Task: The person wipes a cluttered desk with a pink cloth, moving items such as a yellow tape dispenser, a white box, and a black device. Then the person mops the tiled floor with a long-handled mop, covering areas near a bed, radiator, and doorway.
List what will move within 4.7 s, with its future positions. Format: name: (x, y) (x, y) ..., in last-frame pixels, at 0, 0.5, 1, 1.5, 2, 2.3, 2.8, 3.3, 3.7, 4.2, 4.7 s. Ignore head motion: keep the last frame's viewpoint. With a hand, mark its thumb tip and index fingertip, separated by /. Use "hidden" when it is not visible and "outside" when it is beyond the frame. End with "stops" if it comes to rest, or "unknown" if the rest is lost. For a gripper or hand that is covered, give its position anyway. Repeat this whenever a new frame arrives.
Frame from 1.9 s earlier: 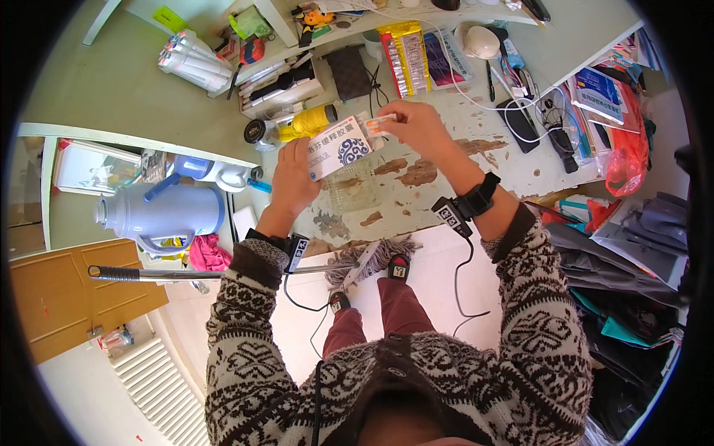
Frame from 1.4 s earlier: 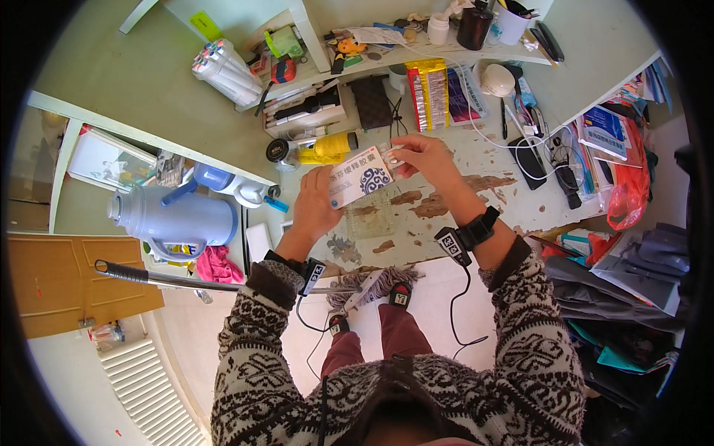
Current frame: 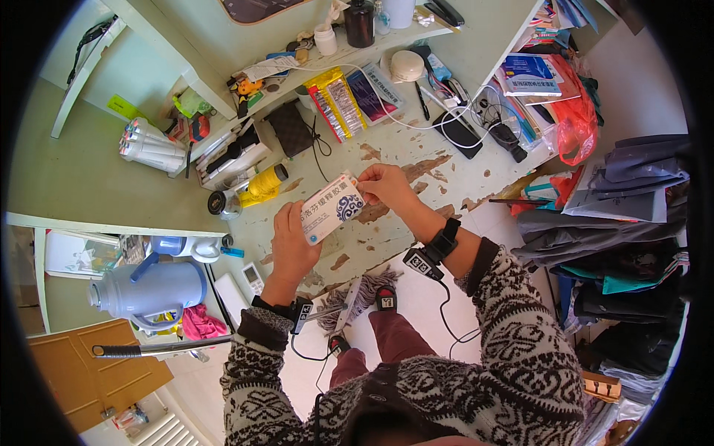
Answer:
white and blue medicine box: (332, 209) (340, 201) (403, 125) (440, 61) (432, 56) (425, 60) stops
pink cloth: (203, 323) (203, 323) (203, 323) (203, 323) (203, 323) (203, 323) (203, 323) (205, 311) (206, 360) (291, 344) (355, 207)
left hand: (320, 237)/(301, 202) (328, 233)/(307, 194) (320, 239)/(294, 199) (315, 326)/(290, 294) (316, 327)/(291, 292) (317, 319)/(293, 286) (317, 318)/(305, 296) (217, 317)/(205, 308) (201, 365)/(199, 359) (286, 357)/(271, 318) (306, 273)/(296, 226)
right hand: (361, 184)/(360, 186) (367, 172)/(368, 165) (425, 131)/(425, 131) (446, 65)/(445, 67) (440, 70)/(438, 75) (418, 105)/(419, 95) (302, 269)/(299, 264) (259, 346)/(257, 343) (264, 362)/(264, 354) (307, 319)/(300, 306) (349, 233)/(348, 210)

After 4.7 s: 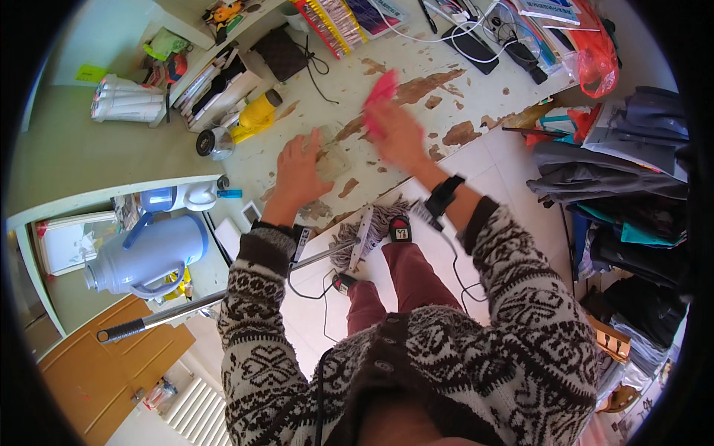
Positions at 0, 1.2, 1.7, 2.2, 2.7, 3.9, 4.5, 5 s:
pink cloth: (382, 103) (404, 90) (522, 86) (502, 77) (482, 71) (497, 44) (484, 60) (491, 58)
black smartphone: (471, 49) (471, 49) (474, 51) (445, 50) (435, 29) stops
slim dark pen: hidden hidden (497, 33) (497, 33) (497, 33) (459, 18) outside outside
left hand: (330, 183)/(316, 130) (340, 132)/(334, 93) (454, 55)/(476, 41) (435, 54)/(455, 44) (422, 29)/(445, 21) (425, 37)/(423, 35) (334, 14)/(326, 8) (410, 2)/(407, 0)
right hand: (374, 134)/(372, 110) (398, 113)/(385, 105) (508, 93)/(505, 79) (487, 87)/(482, 70) (469, 81)/(459, 69) (484, 34)/(489, 25) (470, 72)/(465, 52) (475, 77)/(474, 56)

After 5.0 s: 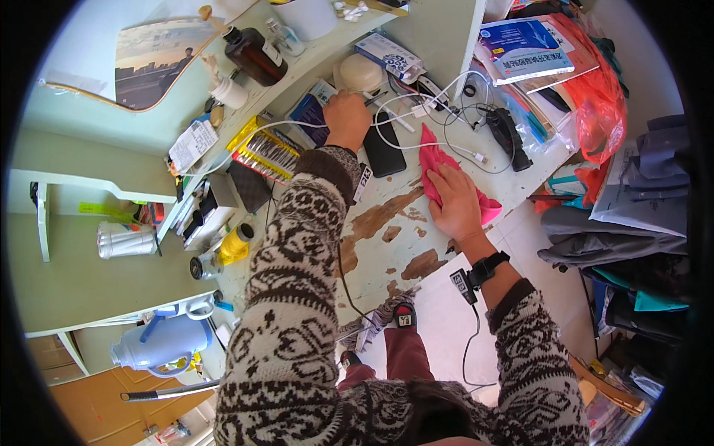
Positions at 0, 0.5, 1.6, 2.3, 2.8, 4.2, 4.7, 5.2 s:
pink cloth: (450, 178) (447, 178) (451, 179) (451, 178) (450, 181) (480, 200) (466, 155) (511, 177)
slim dark pen: (373, 98) hidden (305, 19) outside hidden hidden hidden hidden
thick black pen: hidden hidden (325, 41) outside hidden hidden hidden hidden
black flashlight-like device: (509, 138) (509, 138) (509, 138) (509, 138) (509, 138) (504, 137) (482, 101) (487, 132)
left hand: (359, 108)/(358, 105) (372, 103)/(365, 101) (324, 37)/(334, 36) outside outside (500, 149)/(513, 142) (475, 116)/(481, 95) (460, 142)/(478, 122)
right hand: (436, 200)/(434, 173) (437, 201)/(434, 173) (434, 199)/(433, 173) (431, 199)/(432, 172) (431, 198)/(430, 170) (472, 207)/(470, 190) (460, 133)/(458, 122) (528, 161)/(532, 152)

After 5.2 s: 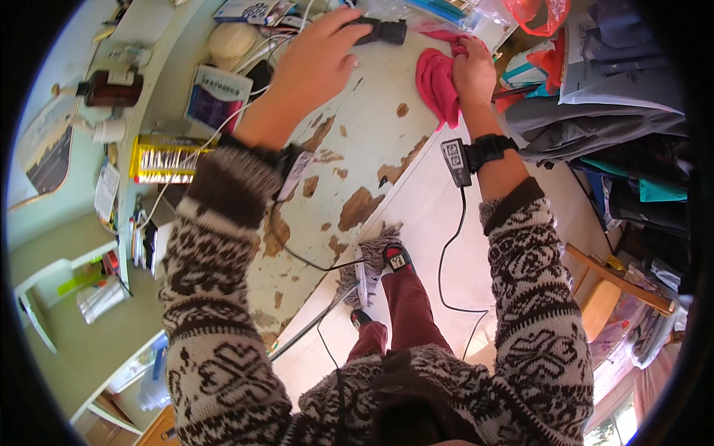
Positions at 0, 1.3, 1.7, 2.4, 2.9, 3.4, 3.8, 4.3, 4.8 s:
pink cloth: (442, 76) (260, 247) (255, 250) (268, 293) (263, 275) (264, 276) (258, 277) (261, 265) (291, 254)
black flashlight-like device: (374, 31) (351, 34) stops
square glass ashtray: hidden (231, 300) (230, 293) (268, 213) stops
left hand: (348, 57)/(357, 26) (256, 321)/(221, 303) (251, 307)/(211, 277) (287, 234)/(245, 192) (193, 256)/(190, 249) (212, 271)/(211, 270) (261, 239)/(262, 235) (230, 369)/(228, 366) (249, 422)/(250, 420)
right hand: (455, 52)/(458, 42) (275, 254)/(250, 245) (265, 265)/(241, 250) (293, 317)/(272, 306) (273, 284)/(253, 263) (274, 285)/(252, 265) (275, 290)/(257, 270) (273, 272)/(249, 255) (269, 257)/(263, 231)

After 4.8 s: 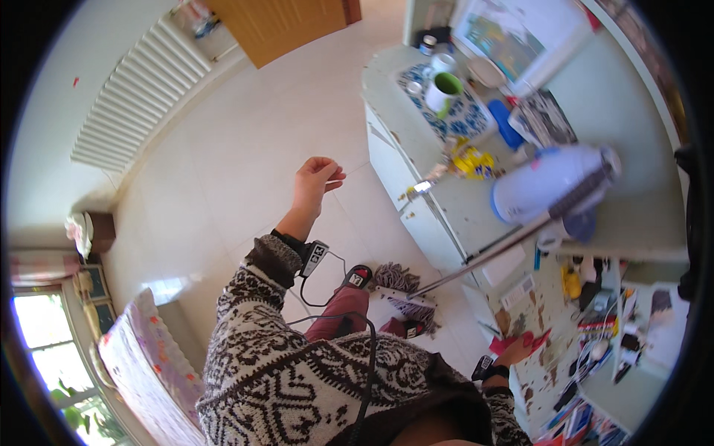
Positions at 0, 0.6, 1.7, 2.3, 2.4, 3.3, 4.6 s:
pink cloth: (518, 346) (508, 340) (511, 324) (537, 290) (536, 291) (539, 287) (523, 296)
thin small stick: (332, 174) (286, 39) hidden hidden hidden hidden hidden
yellow thread spool: (570, 279) (570, 279) (560, 274) (610, 263) (623, 270) (613, 283) (537, 267)
flat yellow packet: hidden hidden hidden (562, 275) (562, 275) (562, 275) (581, 292)
left hand: (333, 163)/(332, 163) (296, 49)/(294, 48) (555, 272)/(567, 265) (601, 282)/(611, 258) (616, 288)/(627, 266) (603, 300)/(628, 284) (547, 263)/(555, 264)
right hand: (526, 336)/(534, 333) (521, 326)/(519, 329) (507, 327)/(523, 320) (534, 284)/(543, 279) (531, 279)/(538, 275) (540, 268)/(545, 267) (577, 292)/(583, 288)

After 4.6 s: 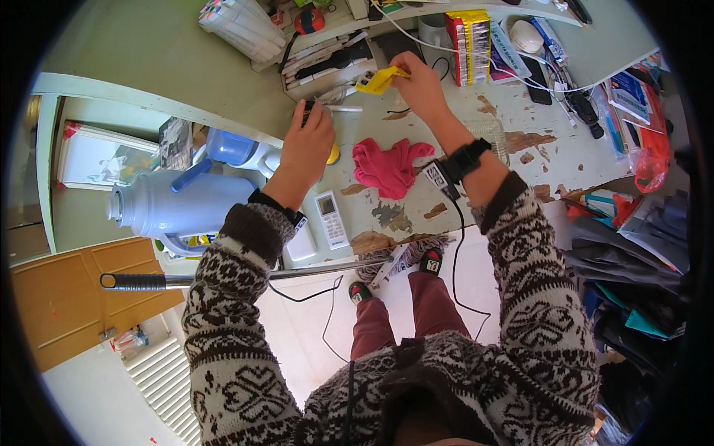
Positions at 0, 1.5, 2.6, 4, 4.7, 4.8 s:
pink cloth: (387, 166) (387, 166) (367, 206) (415, 205) stops
flat yellow packet: (382, 79) hidden hidden (310, 58) stops
white remote control: (331, 220) (331, 220) (349, 202) (389, 153) (338, 40) (337, 34)
left hand: (320, 144)/(328, 126) (355, 276)/(348, 259) (359, 220)/(348, 195) (414, 195)/(375, 150) (349, 256)/(328, 231) (351, 257)/(330, 232)
right hand: (397, 76)/(392, 64) (352, 49)/(354, 39) (365, 248)/(350, 239) (407, 164)/(395, 161) (350, 44)/(352, 47) (348, 38)/(346, 44)

